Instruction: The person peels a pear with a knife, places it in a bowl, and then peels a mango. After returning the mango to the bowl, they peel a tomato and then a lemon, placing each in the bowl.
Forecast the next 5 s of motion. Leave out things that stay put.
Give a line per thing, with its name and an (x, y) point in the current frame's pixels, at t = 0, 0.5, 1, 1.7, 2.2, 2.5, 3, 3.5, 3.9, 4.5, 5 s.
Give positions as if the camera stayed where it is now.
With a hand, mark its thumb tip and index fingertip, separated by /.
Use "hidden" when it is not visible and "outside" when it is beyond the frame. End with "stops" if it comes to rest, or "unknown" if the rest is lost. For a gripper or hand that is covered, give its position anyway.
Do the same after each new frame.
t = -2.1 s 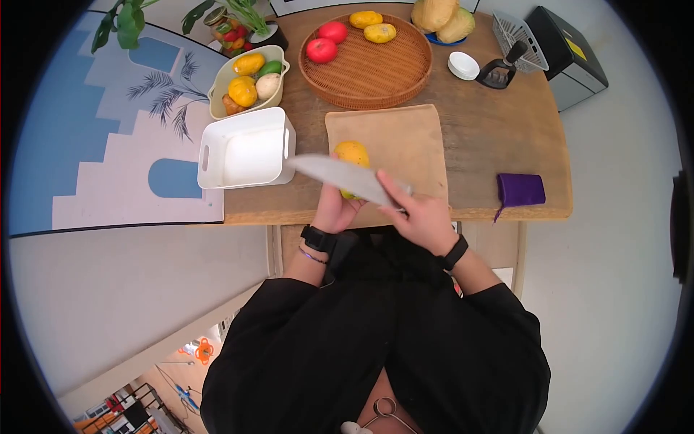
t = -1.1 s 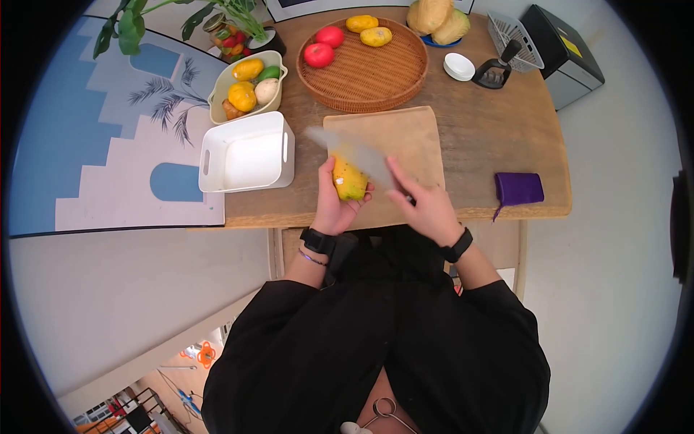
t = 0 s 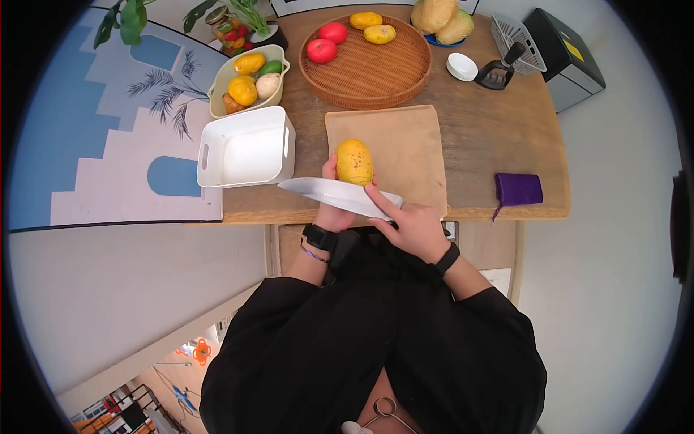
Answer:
large kitchen knife with black handle: (348, 196) (364, 144) (349, 199) (377, 144) (349, 196) (372, 146) (346, 204) (372, 144) (349, 198) (353, 190) (373, 143)
speckled yellow mango: (355, 168) (360, 184) (355, 170) (353, 181) (358, 169) (358, 183) (358, 171) (359, 180) (360, 169) (352, 165) (357, 178)
left hand: (331, 155)/(364, 158) (335, 166)/(370, 171) (337, 158)/(367, 163) (331, 161)/(366, 167) (334, 155)/(367, 161) (338, 161)/(370, 168) (334, 155)/(367, 162) (330, 164)/(368, 168) (334, 156)/(365, 160) (330, 157)/(360, 158) (336, 161)/(368, 164)
right hand: (375, 220)/(367, 187) (386, 182)/(386, 147) (379, 224)/(371, 190) (396, 183)/(396, 152) (378, 221)/(370, 187) (392, 182)/(393, 149) (374, 225)/(366, 192) (389, 184)/(390, 151) (377, 221)/(369, 188) (378, 216)/(378, 179) (392, 179)/(394, 147)

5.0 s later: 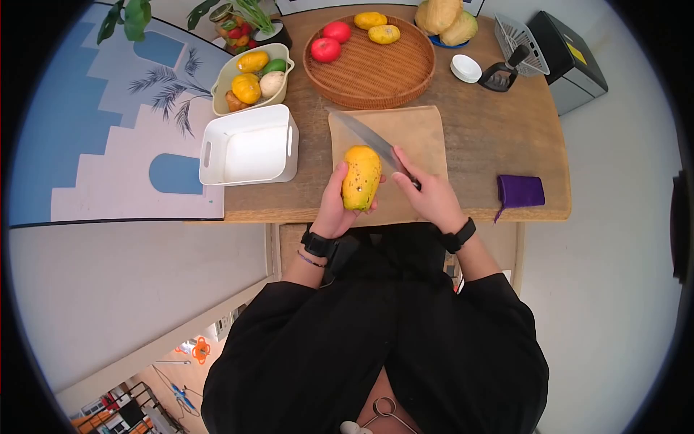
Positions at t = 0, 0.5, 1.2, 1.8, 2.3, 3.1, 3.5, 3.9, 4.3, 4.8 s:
large kitchen knife with black handle: (377, 143) (348, 199) (366, 167) (381, 146) (349, 194) (348, 202) (378, 147) (352, 196) (372, 148) (355, 198)
right hand: (396, 179)/(398, 147) (376, 223)/(370, 190) (391, 203)/(395, 166) (398, 179)/(401, 148) (377, 221)/(372, 186) (376, 225)/(369, 192) (392, 183)/(396, 149) (379, 220)/(376, 185) (389, 183)/(395, 150) (382, 222)/(382, 189)

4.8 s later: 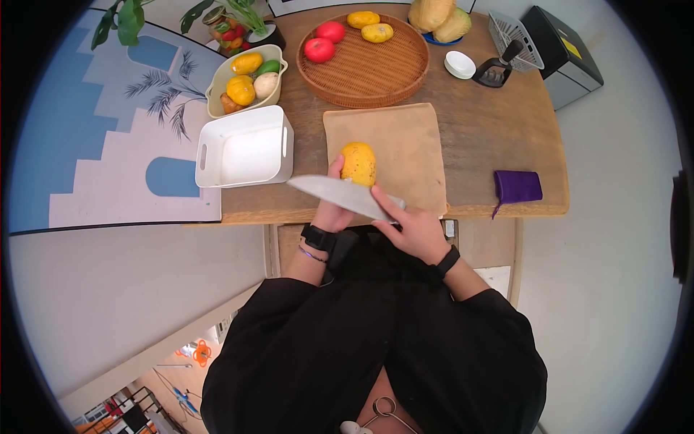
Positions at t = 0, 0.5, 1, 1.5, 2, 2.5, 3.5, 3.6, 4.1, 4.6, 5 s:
large kitchen knife with black handle: (351, 196) (385, 148) (359, 180) (359, 183) (382, 136) (358, 160) (374, 153) (360, 178) (383, 139) (388, 147) (393, 146)
speckled yellow mango: (358, 168) (355, 176) (359, 166) (351, 167) (351, 177) (354, 177) (356, 177) (355, 170) (355, 181) (361, 182) (364, 176)
left hand: (335, 157)/(363, 160) (332, 159)/(363, 164) (336, 159)/(362, 160) (331, 156)/(358, 159) (330, 159)/(361, 161) (331, 160)/(360, 162) (337, 163)/(362, 167) (333, 158)/(356, 161) (334, 162)/(367, 166) (365, 194)/(363, 163) (373, 196)/(357, 155)
right hand: (378, 220)/(377, 187) (400, 182)/(405, 151) (382, 206)/(380, 174) (386, 211)/(383, 178) (396, 169)/(402, 138) (383, 195)/(382, 161) (395, 190)/(400, 155) (386, 210)/(388, 173) (403, 175)/(406, 145) (406, 188)/(412, 155) (414, 186)/(417, 152)

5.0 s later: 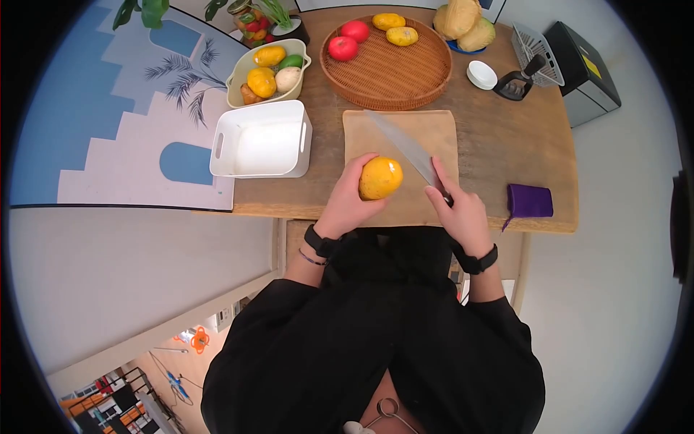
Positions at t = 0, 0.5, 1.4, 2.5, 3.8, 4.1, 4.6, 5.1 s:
large kitchen knife with black handle: (411, 151) (398, 165) (426, 173) (487, 220) (488, 211) (472, 196) (380, 177) (397, 147)
speckled yellow mango: (381, 178) (352, 156) (267, 59) (277, 58) stops
wrinkled yellow lemon-like fruit: (401, 36) (401, 36) (401, 36) (401, 36) (430, 82) (403, 150) (383, 157) (378, 166)
left hand: (388, 199)/(375, 157) (348, 149)/(350, 142) (280, 55)/(251, 57) (380, 60)/(371, 43) (427, 65)/(425, 64) (390, 127)/(406, 135) (358, 147)/(383, 147) (358, 146)/(376, 145)
right hand: (429, 193)/(435, 159) (414, 207)/(422, 171) (434, 212)/(445, 184) (481, 247)/(497, 230) (483, 242)/(498, 226) (470, 230)/(486, 207) (398, 213)/(405, 178) (409, 194)/(416, 158)

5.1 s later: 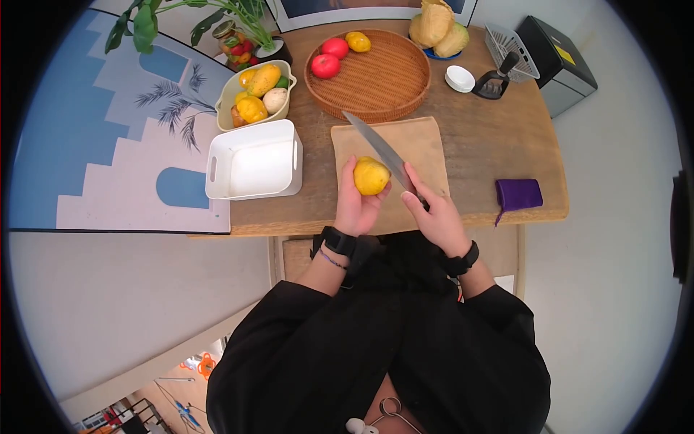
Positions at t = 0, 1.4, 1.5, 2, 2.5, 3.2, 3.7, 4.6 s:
large kitchen knife with black handle: (387, 155) (365, 186) (384, 165) (380, 191) (386, 185) (391, 173) (399, 165) (396, 158)
left hand: (350, 158)/(367, 156) (357, 156)/(382, 160) (352, 154)/(374, 158) (342, 158)/(371, 154) (384, 191)/(372, 156) (365, 181)/(356, 152) (377, 182)/(358, 151) (377, 189)/(360, 152)
right hand: (403, 198)/(406, 164) (391, 211)/(389, 181) (401, 200)/(408, 167) (402, 224)/(402, 189) (414, 221)/(413, 184) (413, 213)/(413, 180) (417, 210)/(420, 176) (406, 202)/(418, 166)

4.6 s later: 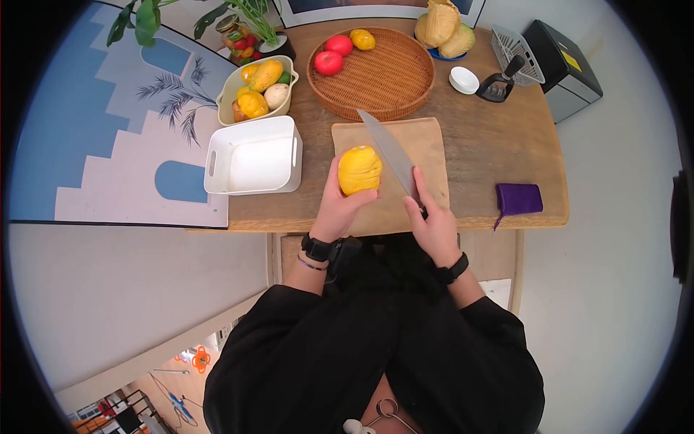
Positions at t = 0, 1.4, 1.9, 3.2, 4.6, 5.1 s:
large kitchen knife with black handle: (396, 158) (409, 164) (383, 181) (393, 170) (399, 154) (367, 189)
left hand: (375, 190)/(359, 152) (365, 192)/(366, 158) (361, 176)/(350, 149) (337, 162)/(368, 164) (337, 158)/(366, 160) (333, 160)/(362, 163)
right hand: (404, 203)/(418, 168) (425, 206)/(429, 173) (402, 223)/(406, 188) (407, 204)/(411, 170) (413, 191)/(417, 159) (387, 219)/(387, 187)

